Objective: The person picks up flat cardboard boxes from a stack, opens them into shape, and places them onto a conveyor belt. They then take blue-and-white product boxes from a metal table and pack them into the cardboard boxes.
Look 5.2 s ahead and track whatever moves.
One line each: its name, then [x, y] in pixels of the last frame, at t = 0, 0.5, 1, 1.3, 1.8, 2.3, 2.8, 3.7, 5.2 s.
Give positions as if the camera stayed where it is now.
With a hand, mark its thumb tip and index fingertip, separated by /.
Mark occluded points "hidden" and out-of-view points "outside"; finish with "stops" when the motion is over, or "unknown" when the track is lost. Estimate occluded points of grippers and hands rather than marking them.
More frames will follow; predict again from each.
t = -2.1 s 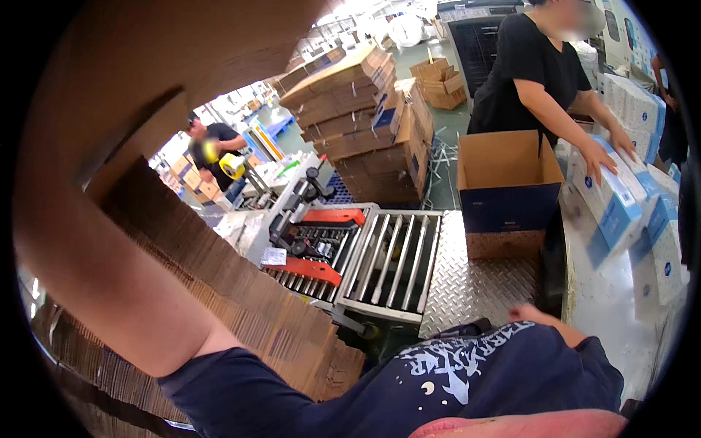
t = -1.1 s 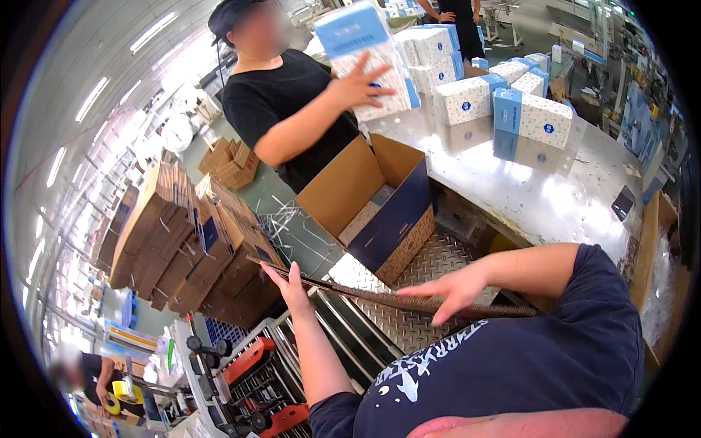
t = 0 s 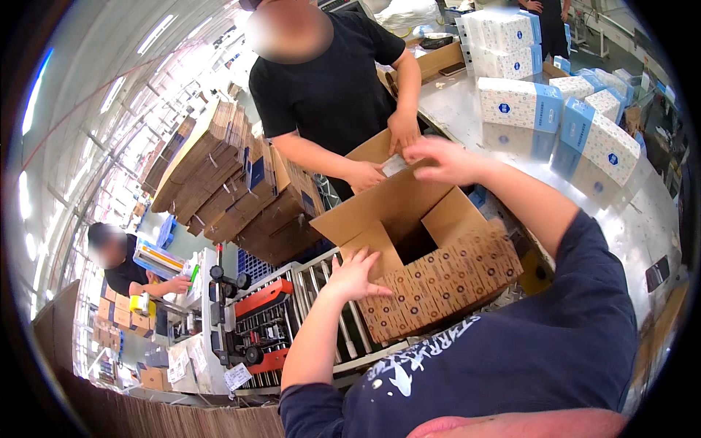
brown and navy cardboard box: [422, 263] [443, 257] [394, 274] [419, 265] [425, 266] [443, 266] [439, 256] stops
blue-and-white tissue pack: [519, 104] [519, 104] [519, 104] [519, 104] [519, 104] [524, 93] [538, 108] [553, 175] [405, 225]
blue-and-white tissue pack: [600, 140] [600, 140] [600, 140] [600, 140] [600, 140] [600, 140] [600, 140] [600, 140] [490, 242]
blue-and-white tissue pack: hidden hidden hidden hidden [612, 106] [612, 106] [612, 106] [607, 130] [500, 278]
left hand: [390, 296]/[378, 253] [358, 320]/[367, 317] [334, 320]/[329, 304] [395, 322]/[394, 308] [368, 316]/[361, 304] [403, 302]/[381, 279] [407, 291]/[395, 270] [521, 225]/[523, 213] [371, 249]/[383, 230]
right hand: [428, 183]/[417, 164] [491, 207]/[489, 194] [430, 231]/[418, 205] [486, 220]/[456, 197] [511, 257]/[508, 245] [524, 126]/[520, 99] [562, 154]/[550, 124] [590, 126]/[593, 105] [546, 282]/[525, 269]

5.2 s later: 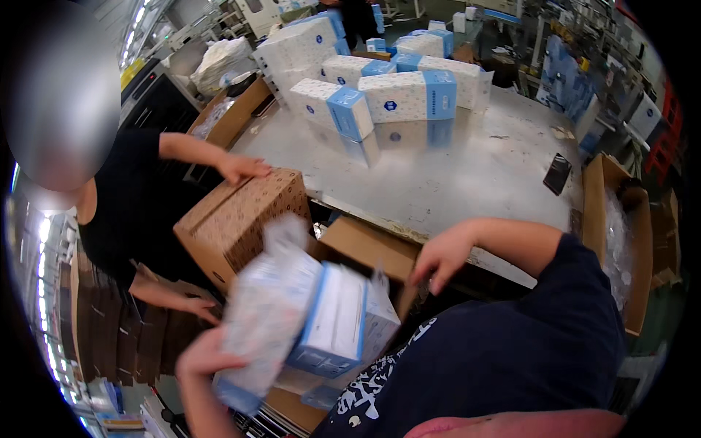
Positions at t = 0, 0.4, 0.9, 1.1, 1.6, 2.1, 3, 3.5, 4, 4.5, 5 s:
blue-and-white tissue pack: [263, 318] [319, 329] [324, 320] [324, 320] hidden hidden hidden hidden hidden hidden hidden
blue-and-white tissue pack: [331, 318] [345, 326] [347, 311] [347, 311] [347, 311] hidden hidden hidden hidden hidden hidden
blue-and-white tissue pack: [332, 107] [332, 107] [322, 102] [335, 129] [380, 152] [380, 152] [383, 180] [229, 343] [303, 341] [306, 339] [304, 351]
blue-and-white tissue pack: [407, 96] [407, 96] [407, 96] [407, 96] [407, 96] [407, 96] [429, 163] [300, 343] [339, 349] [338, 339] [341, 345]
blue-and-white tissue pack: [444, 77] [444, 77] [444, 77] [444, 77] [444, 77] [426, 84] [470, 156] [363, 344] [370, 346] stops
left hand: [249, 357]/[251, 329] [368, 348]/[347, 328] [353, 333]/[341, 327] [339, 311]/[329, 304] [335, 291]/[327, 283] [364, 209]/[351, 198] [400, 216]/[374, 188] [227, 381]/[227, 338] [330, 367]/[300, 352] [349, 304]/[324, 287] [339, 300]/[329, 291]
right hand: [434, 285]/[406, 283] [388, 168]/[383, 156] [337, 119]/[331, 106] [372, 145]/[357, 129] [408, 94]/[407, 79] [419, 97]/[413, 74] [470, 138]/[450, 145] [439, 334]/[401, 329] [589, 173]/[591, 172] [586, 267]/[587, 270] [617, 199]/[623, 199]

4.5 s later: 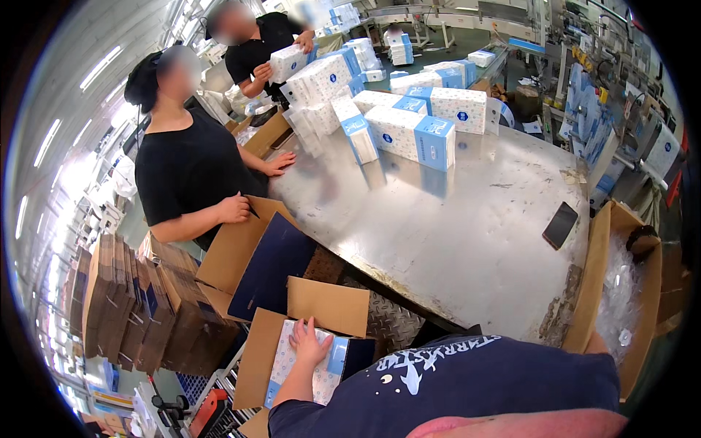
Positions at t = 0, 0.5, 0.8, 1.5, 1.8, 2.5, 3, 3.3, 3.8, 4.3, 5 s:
brown and navy cardboard box: [307, 350] [307, 350] [307, 350] [316, 383] [300, 396] [298, 397] [299, 392] [260, 387] [218, 424] [204, 426] outside
blue-and-white tissue pack: [285, 361] [281, 371] [280, 387] [267, 407] [276, 394] [276, 394] hidden hidden hidden hidden hidden
blue-and-white tissue pack: [310, 367] [312, 373] [315, 381] [302, 400] [298, 406] hidden hidden hidden hidden hidden hidden
left hand: [331, 338]/[311, 319] [323, 333]/[315, 324] [325, 346]/[321, 344] [306, 365]/[304, 361] outside [316, 422]/[280, 416] [266, 412]/[254, 407] [223, 398]/[205, 394] [205, 425]/[198, 424] [211, 430]/[203, 430] unknown
right hand: [586, 321]/[588, 324] [621, 253]/[629, 252] [359, 313]/[349, 306] [330, 318]/[330, 297] [322, 340]/[318, 334] [245, 375]/[230, 365] [310, 382]/[292, 368] [270, 388]/[255, 372] [218, 420]/[209, 406] [355, 385]/[356, 380] [364, 364]/[361, 359]

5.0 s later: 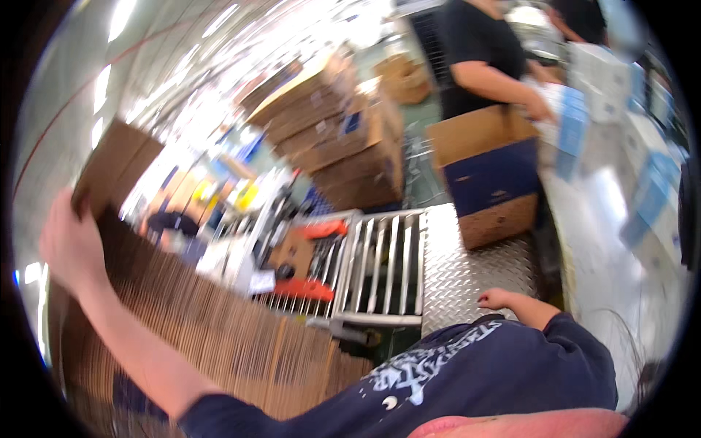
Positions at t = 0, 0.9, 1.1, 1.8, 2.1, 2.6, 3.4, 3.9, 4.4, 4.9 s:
brown and navy cardboard box: [115, 170] [465, 251] [462, 208] [474, 227] [455, 247] [447, 231] [415, 255] [491, 239] [475, 230] [477, 237]
left hand: [78, 197]/[66, 190] [403, 177]/[381, 156] [406, 178]/[407, 170] [417, 200]/[413, 194] [361, 254]/[344, 228] [442, 289]/[443, 264] [369, 264]/[350, 239] [393, 286]/[397, 288] [429, 283]/[447, 267] [409, 287]/[399, 256]
right hand: [479, 307]/[478, 302] [517, 288]/[515, 281] [529, 229]/[525, 203] [476, 212]/[486, 221] [525, 246]/[518, 234] [486, 233]/[481, 199] [417, 210]/[422, 196] [550, 230]/[555, 227] [493, 210]/[495, 176] [542, 270]/[555, 240]

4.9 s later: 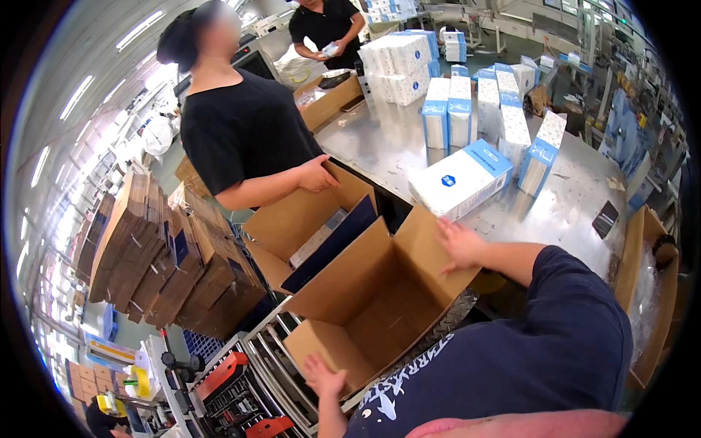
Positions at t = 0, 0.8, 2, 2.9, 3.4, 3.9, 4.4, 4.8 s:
brown and navy cardboard box: [378, 301] [367, 325] [422, 301] stops
blue-and-white tissue pack: [461, 182] [466, 170] [481, 158] [492, 180] [292, 153] [371, 331] [401, 324] [455, 298]
blue-and-white tissue pack: [513, 129] [513, 129] [508, 158] [506, 201] [343, 196] [395, 343] [395, 343] hidden
blue-and-white tissue pack: [542, 152] [542, 152] [542, 152] [547, 195] [445, 259] [408, 352] stops
left hand: [346, 372]/[312, 355] [368, 401]/[358, 397] [470, 203]/[444, 186] [489, 203]/[480, 190] [235, 267]/[256, 186] [352, 336]/[349, 332] [395, 355]/[381, 323] [440, 335]/[430, 303]
right hand: [446, 266]/[438, 235] [441, 220]/[424, 189] [513, 173]/[508, 151] [545, 180]/[537, 183] [486, 302]/[460, 296] [504, 267]/[495, 253] [640, 298]/[640, 300] [614, 315]/[613, 320]

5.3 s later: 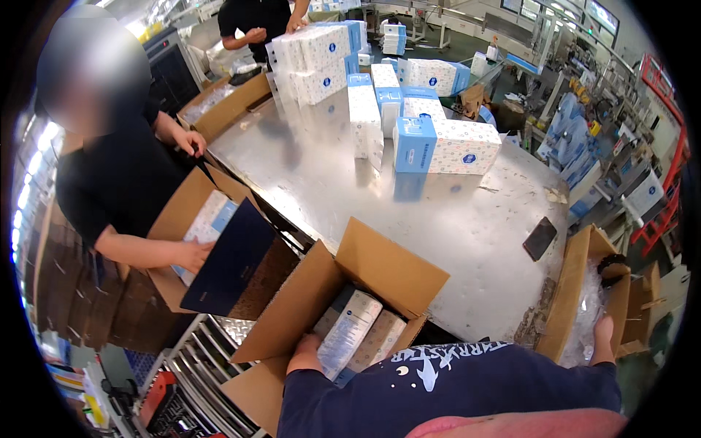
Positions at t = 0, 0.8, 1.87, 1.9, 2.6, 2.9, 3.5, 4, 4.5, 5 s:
blue-and-white tissue pack: [348, 332] [294, 331] [290, 318] [291, 319] [274, 319] [274, 319] [274, 319] [274, 319] [301, 301] [301, 298]
blue-and-white tissue pack: hidden [339, 354] [339, 349] [340, 350] [346, 351] [345, 356] [331, 349] [321, 328] stops
blue-and-white tissue pack: [447, 146] [447, 146] [447, 146] [447, 146] [447, 146] [447, 146] [447, 146] [447, 146] [456, 163] [399, 195]
left hand: [314, 332]/[310, 331] [312, 340]/[311, 340] [315, 336]/[315, 333] [316, 335]/[314, 331] [334, 344]/[335, 326] [338, 343]/[340, 326] [336, 341]/[328, 317] [333, 316]/[329, 301] [313, 324]/[305, 323] [304, 309]/[305, 308]
right hand: [601, 317]/[603, 319] [320, 353]/[320, 350] [342, 352]/[344, 352] [341, 350]/[342, 350] [328, 311]/[333, 312] [336, 331]/[342, 331] [328, 320]/[331, 319] [326, 295]/[330, 301] [456, 169]/[446, 131] [391, 156]/[398, 156]

